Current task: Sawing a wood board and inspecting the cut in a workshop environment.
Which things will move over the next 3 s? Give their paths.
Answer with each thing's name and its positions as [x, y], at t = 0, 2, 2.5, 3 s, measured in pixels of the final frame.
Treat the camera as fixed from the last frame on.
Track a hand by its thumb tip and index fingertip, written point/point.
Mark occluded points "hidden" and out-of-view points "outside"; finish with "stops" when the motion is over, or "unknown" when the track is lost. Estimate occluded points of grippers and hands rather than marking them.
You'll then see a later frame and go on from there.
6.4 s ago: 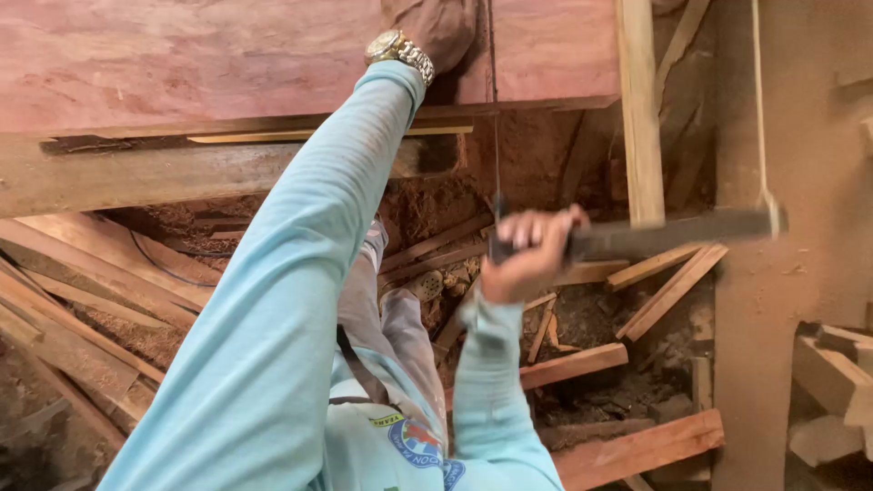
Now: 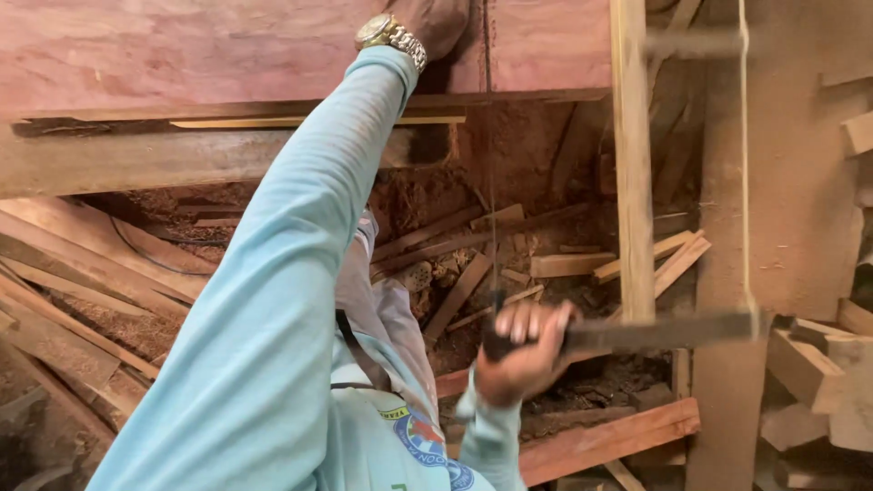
wooden frame bow saw: [636, 245] [651, 199] [658, 89] [633, 155]
right hand: [564, 309]/[557, 309] [567, 269]/[576, 261] [581, 149]/[577, 150] [558, 217]/[548, 226]

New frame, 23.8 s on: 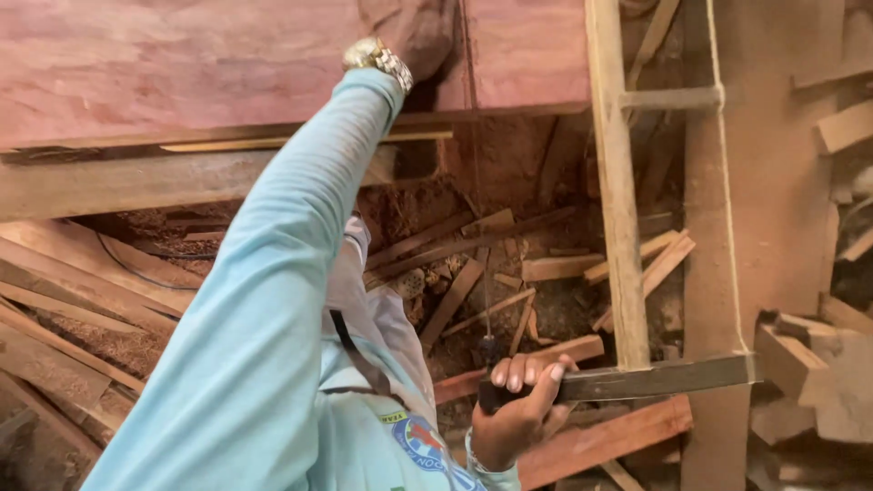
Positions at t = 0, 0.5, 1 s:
wooden frame bow saw: [625, 280] [635, 228] [628, 141]
right hand: [558, 355]/[557, 349] [563, 309]/[567, 297] [555, 205]/[560, 203]

